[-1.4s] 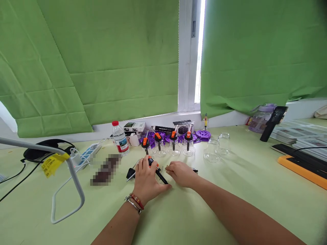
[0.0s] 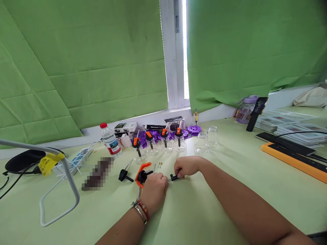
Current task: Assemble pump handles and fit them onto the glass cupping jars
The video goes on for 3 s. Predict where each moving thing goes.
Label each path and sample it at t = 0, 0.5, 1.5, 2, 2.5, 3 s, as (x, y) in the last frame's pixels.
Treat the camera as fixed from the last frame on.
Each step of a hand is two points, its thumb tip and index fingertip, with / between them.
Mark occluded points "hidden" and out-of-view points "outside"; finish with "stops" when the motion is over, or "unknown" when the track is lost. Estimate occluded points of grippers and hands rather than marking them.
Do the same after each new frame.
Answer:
black plastic nozzle piece: (176, 177) (182, 174) stops
small metal spring: (170, 180) (170, 180) (162, 174) (176, 157) (179, 161) (180, 161)
left hand: (166, 182)/(165, 187) (164, 181)/(163, 186) (160, 174)/(160, 166) stops
right hand: (181, 177)/(179, 179) (187, 175)/(185, 174) (162, 169)/(164, 174) (175, 152)/(175, 152) (175, 158)/(176, 156) (178, 157)/(179, 157)

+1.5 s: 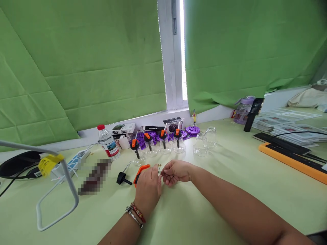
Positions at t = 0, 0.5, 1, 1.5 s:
small metal spring: (161, 176) (175, 159) (178, 162) (179, 163)
right hand: (161, 171)/(163, 176) (174, 153)/(174, 154) (174, 160)/(175, 157) (177, 159)/(178, 158)

